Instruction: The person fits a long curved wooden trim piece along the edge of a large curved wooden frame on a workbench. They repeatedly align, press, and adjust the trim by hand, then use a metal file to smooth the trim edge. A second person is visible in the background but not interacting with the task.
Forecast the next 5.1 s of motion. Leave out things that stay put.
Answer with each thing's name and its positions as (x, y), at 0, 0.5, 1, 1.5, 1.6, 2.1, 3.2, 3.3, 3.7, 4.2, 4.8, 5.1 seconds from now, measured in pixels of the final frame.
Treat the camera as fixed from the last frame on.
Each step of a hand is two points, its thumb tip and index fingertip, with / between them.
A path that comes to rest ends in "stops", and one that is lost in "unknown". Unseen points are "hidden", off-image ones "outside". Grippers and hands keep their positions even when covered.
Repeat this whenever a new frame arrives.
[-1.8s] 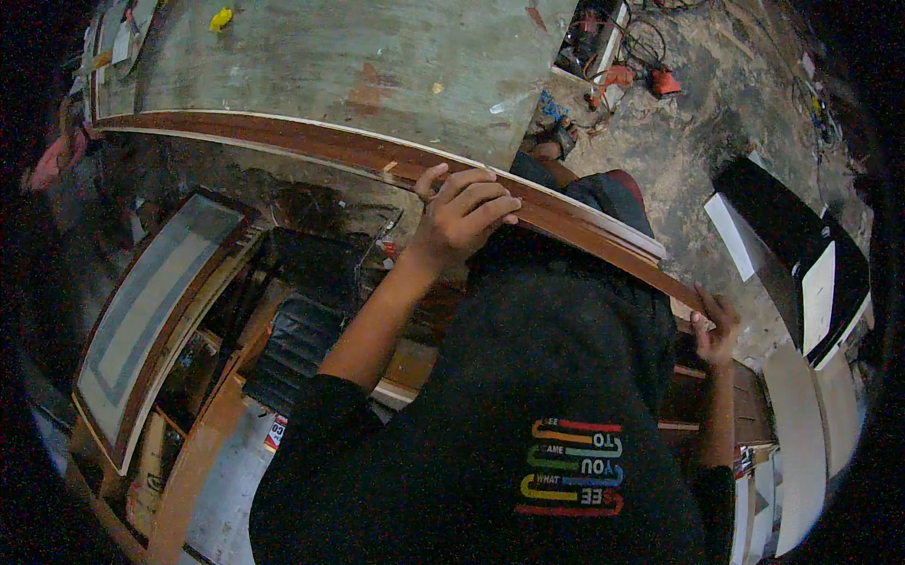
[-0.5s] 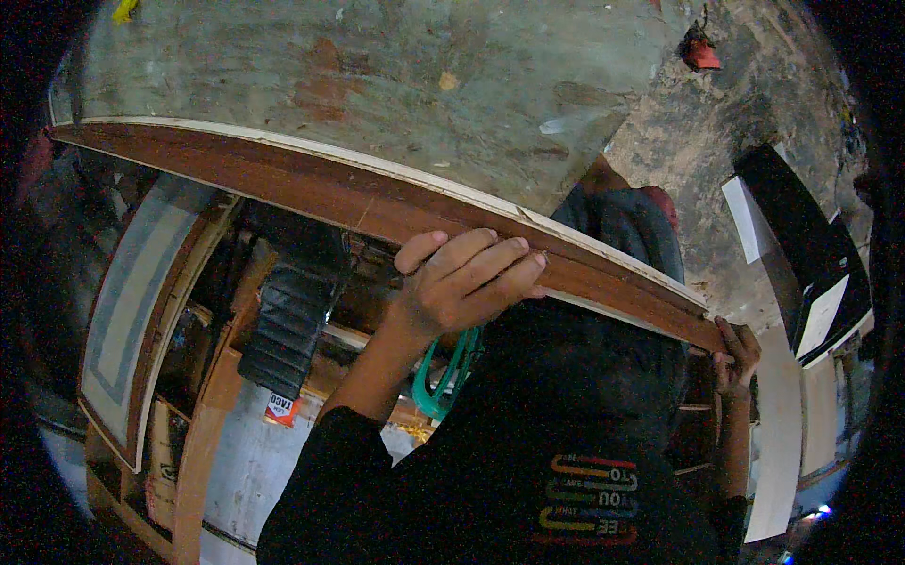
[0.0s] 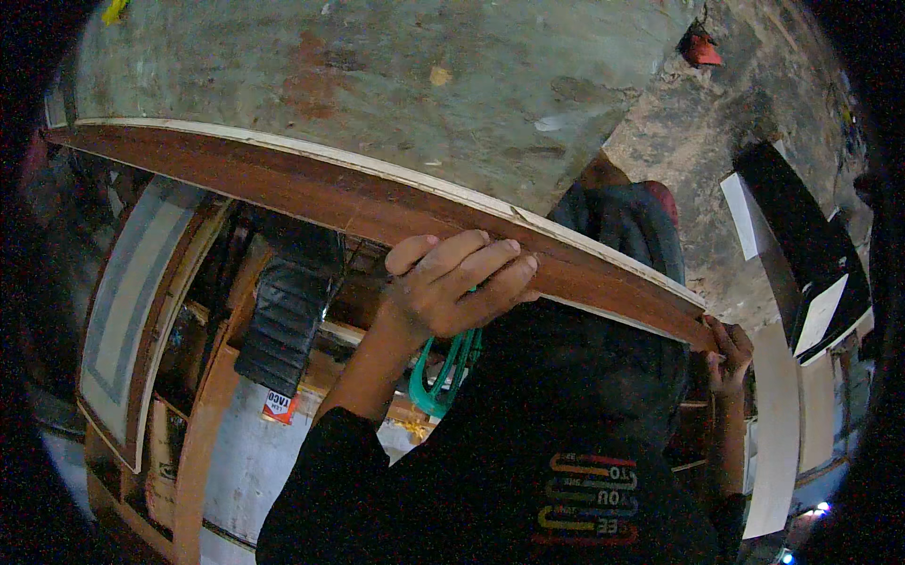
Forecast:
long brown wooden trim strip: (568, 277) (559, 275) (547, 285) (581, 249) (591, 227) (602, 194) (561, 249) (533, 246) (429, 229) (401, 240) (395, 259) (372, 232)
left hand: (526, 286)/(526, 267) (512, 285)/(511, 261) (505, 292)/(498, 281) (540, 254)/(535, 225) (567, 246)/(570, 213) (576, 190)/(588, 165) (348, 189)/(303, 154) (350, 239)/(299, 159) (248, 314)/(303, 194) (241, 301)/(296, 206) (242, 313)/(258, 231) (212, 283)/(270, 207)
right hand: (708, 350)/(713, 319) (699, 349)/(712, 311) (603, 315)/(595, 284) (610, 301)/(617, 270) (613, 275)/(624, 235) (636, 236)/(639, 201) (680, 335)/(704, 304) (662, 331)/(679, 299) (510, 305)/(475, 267) (478, 299)/(457, 288) (488, 348)/(448, 309) (468, 321)/(428, 280)

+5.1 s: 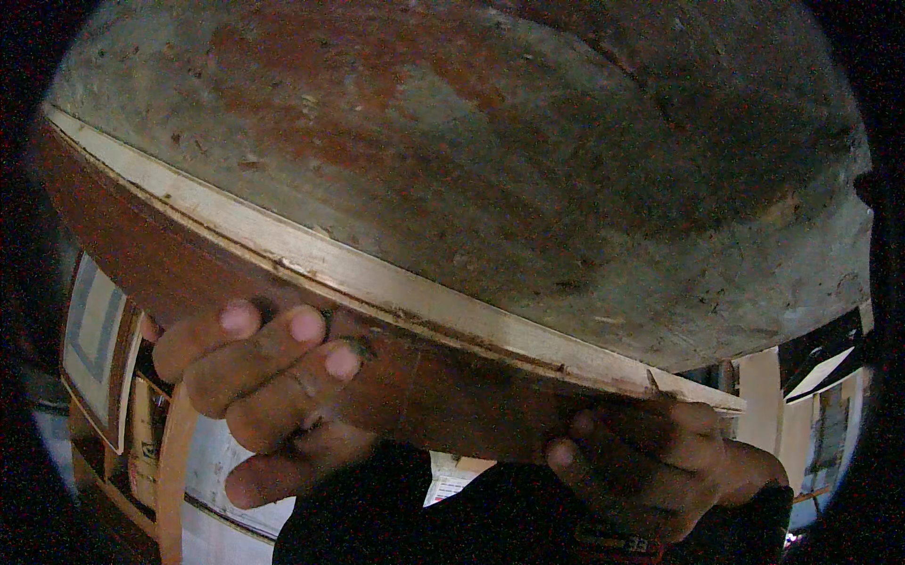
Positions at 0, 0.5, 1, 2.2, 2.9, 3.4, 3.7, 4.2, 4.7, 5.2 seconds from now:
long brown wooden trim strip: (512, 417) (537, 382) (666, 347) (668, 275) (685, 300) (652, 285) (657, 283) (657, 284) (690, 342) (692, 365)
left hand: (281, 511)/(343, 381) (473, 385)/(431, 322) (439, 237)/(419, 213) (586, 269)/(630, 257) (572, 257)/(612, 260) (533, 255)/(544, 242) (525, 243)/(540, 240) (497, 218)/(520, 221) (556, 287)/(585, 270) (696, 373)/(729, 374)
right hand: (586, 482)/(565, 461) (594, 414)/(564, 407) (546, 327)/(594, 317) (691, 321)/(724, 333) (706, 339)/(731, 350) (706, 354)/(733, 366) (710, 345)/(735, 356) (701, 349)/(730, 358) (713, 381)/(746, 386) (723, 374)/(736, 377)

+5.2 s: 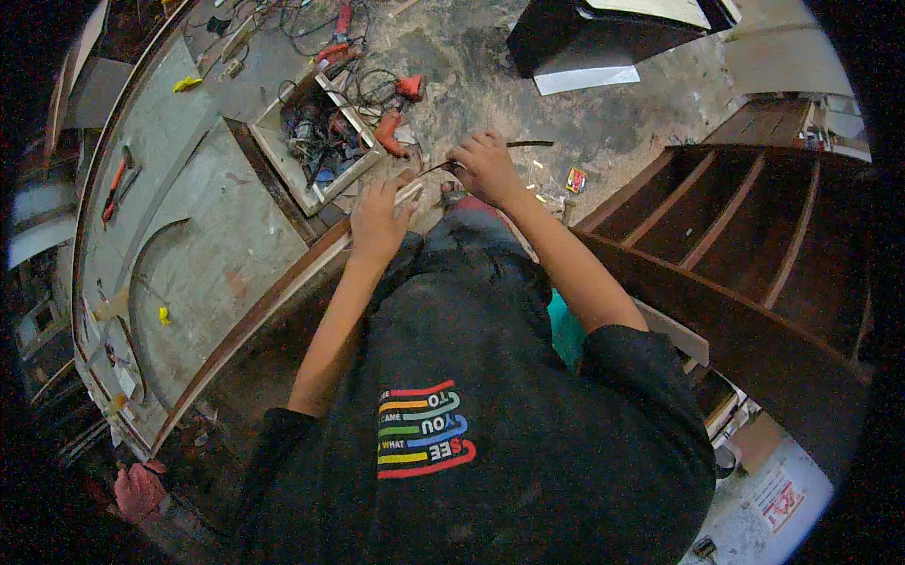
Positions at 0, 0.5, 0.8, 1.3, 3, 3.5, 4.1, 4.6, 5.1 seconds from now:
long brown wooden trim strip: (346, 229) (354, 223) (351, 224) (346, 231) (327, 233) (326, 236) (333, 227) (327, 237) (321, 239)
left hand: (410, 207)/(400, 184) (423, 191)/(412, 175) (426, 192)/(413, 178) (430, 194)/(426, 173) (407, 190)/(407, 174) (412, 191)/(409, 177) (418, 184)/(408, 170) (415, 189)/(408, 173) (416, 190)/(405, 179)
right hand: (453, 170)/(452, 157) (449, 170)/(440, 155) (451, 169)/(442, 159) (445, 173)/(439, 171) (421, 179)/(418, 178) (419, 177)/(422, 177) (423, 173)/(422, 171) (420, 175)/(419, 173) (420, 179)/(416, 178)

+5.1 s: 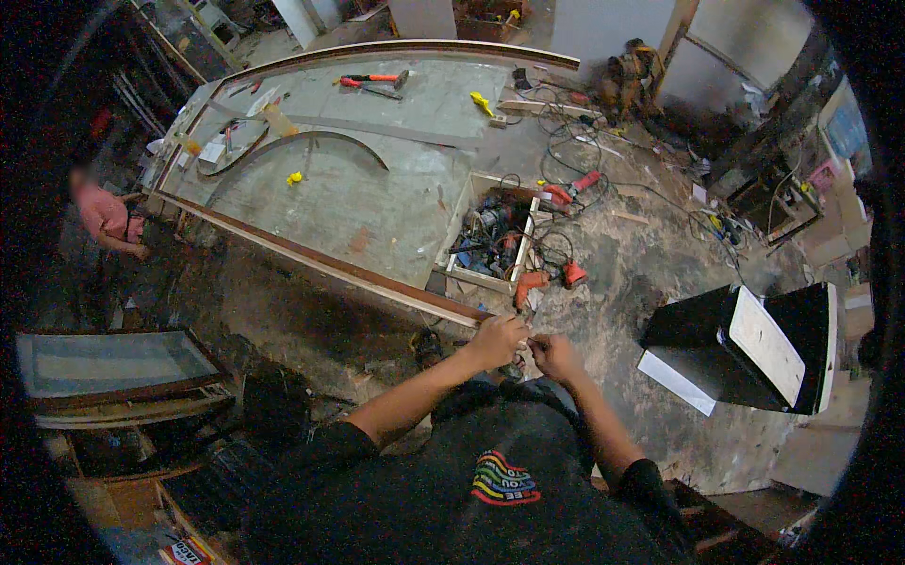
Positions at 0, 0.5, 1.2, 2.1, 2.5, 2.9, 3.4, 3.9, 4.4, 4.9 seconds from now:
long brown wooden trim strip: (441, 302) (442, 305) (443, 305) (435, 304) (427, 303) (433, 306) (445, 306) (470, 309) (471, 314) (481, 306)
short brown trim offcut: hidden hidden (582, 349) (591, 323) (595, 338) (587, 339) (547, 348) (570, 359) (575, 381) (562, 386)
left hand: (523, 350)/(526, 336) (520, 347)/(525, 336) (517, 349)/(526, 339) (519, 349)/(527, 339) (524, 347)/(524, 339) (522, 350)/(521, 344) (515, 349)/(521, 336) (504, 362)/(495, 339) (511, 375)/(500, 350) (512, 356)/(520, 335)
right hand: (533, 347)/(530, 343) (530, 347)/(530, 345) (575, 332)/(576, 334) (648, 306)/(628, 304) (646, 311)/(628, 305) (593, 316)/(590, 307) (538, 347)/(536, 341) (564, 347)/(561, 345) (579, 360)/(577, 361) (566, 368)/(564, 369)

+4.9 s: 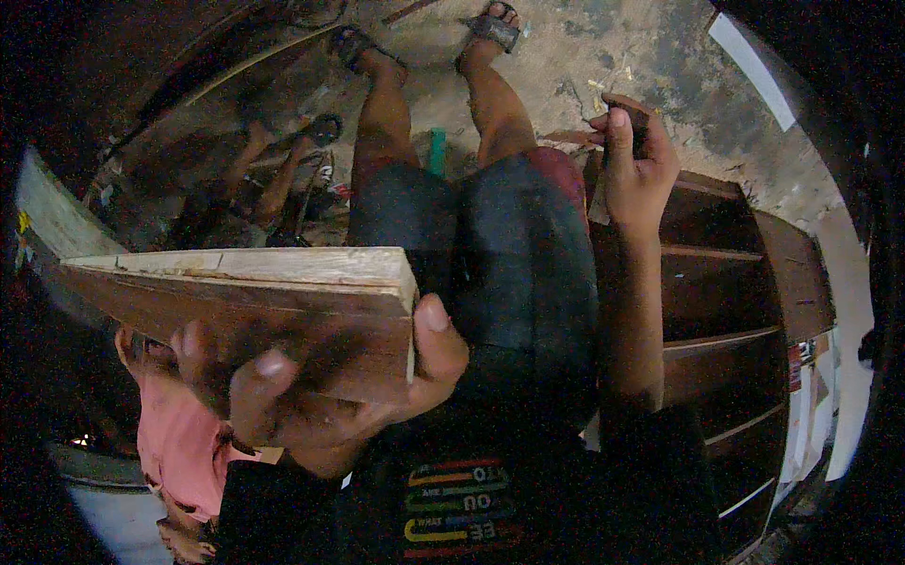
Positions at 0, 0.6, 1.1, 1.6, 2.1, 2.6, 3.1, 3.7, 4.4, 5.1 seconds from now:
long brown wooden trim strip: (184, 304) (203, 322) (161, 420) (203, 388) (219, 374) stops
short brown trim offcut: (611, 155) (597, 177) (637, 185) (769, 87) (779, 67) (801, 75) (831, 89) hidden hidden hidden
left hand: (414, 309)/(395, 294) (387, 300)/(253, 345) (409, 275)/(386, 277) (441, 202)/(346, 279) (528, 170)/(502, 176) (588, 135)/(573, 128) (595, 164)/(579, 159) (628, 50)/(610, 47) (646, 33)/(635, 40) (653, 41)/(657, 59)
right hand: (618, 111)/(610, 101) (591, 142)/(589, 128) (651, 139)/(649, 126) (757, 59)/(752, 56) (764, 31)/(757, 25) (789, 49)/(776, 35) (810, 65)/(781, 33) unknown

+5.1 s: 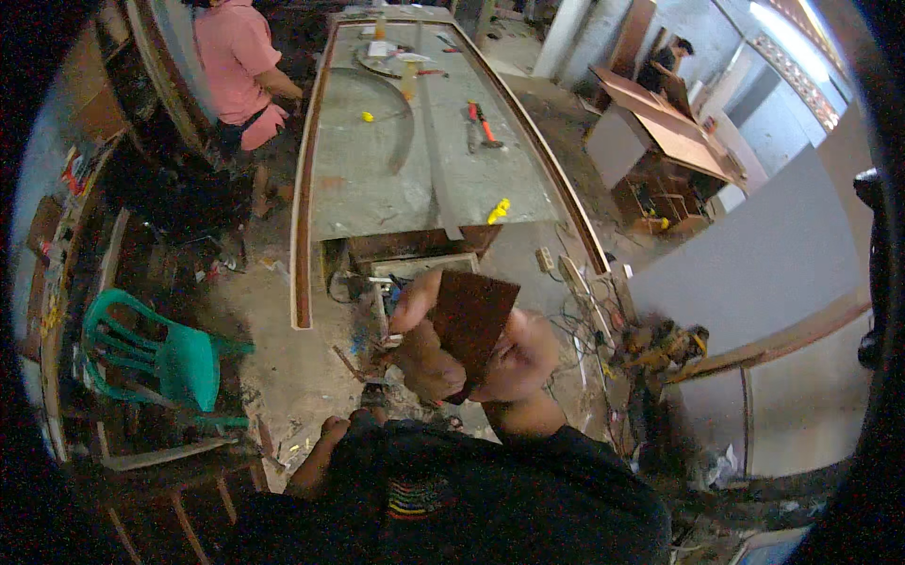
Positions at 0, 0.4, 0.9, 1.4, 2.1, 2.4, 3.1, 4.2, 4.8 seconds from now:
short brown trim offcut: (468, 325) (420, 334) (403, 348) (432, 362) hidden hidden hidden (463, 159) (494, 212)
left hand: (352, 420)/(345, 427) (348, 420)/(345, 425) (338, 430)/(337, 432) (346, 426)/(341, 428) (412, 456)/(375, 443) (423, 452)/(381, 442) (410, 433)/(375, 426) (319, 409)/(318, 410) (320, 431)/(319, 431)
right hand: (527, 299)/(399, 318) (444, 287)/(400, 313) (401, 312)/(386, 376) (440, 323)/(413, 385) (534, 461)/(533, 464) (531, 475)/(531, 481) (501, 438)/(508, 449) (484, 155)/(486, 148) (481, 142)/(485, 136)

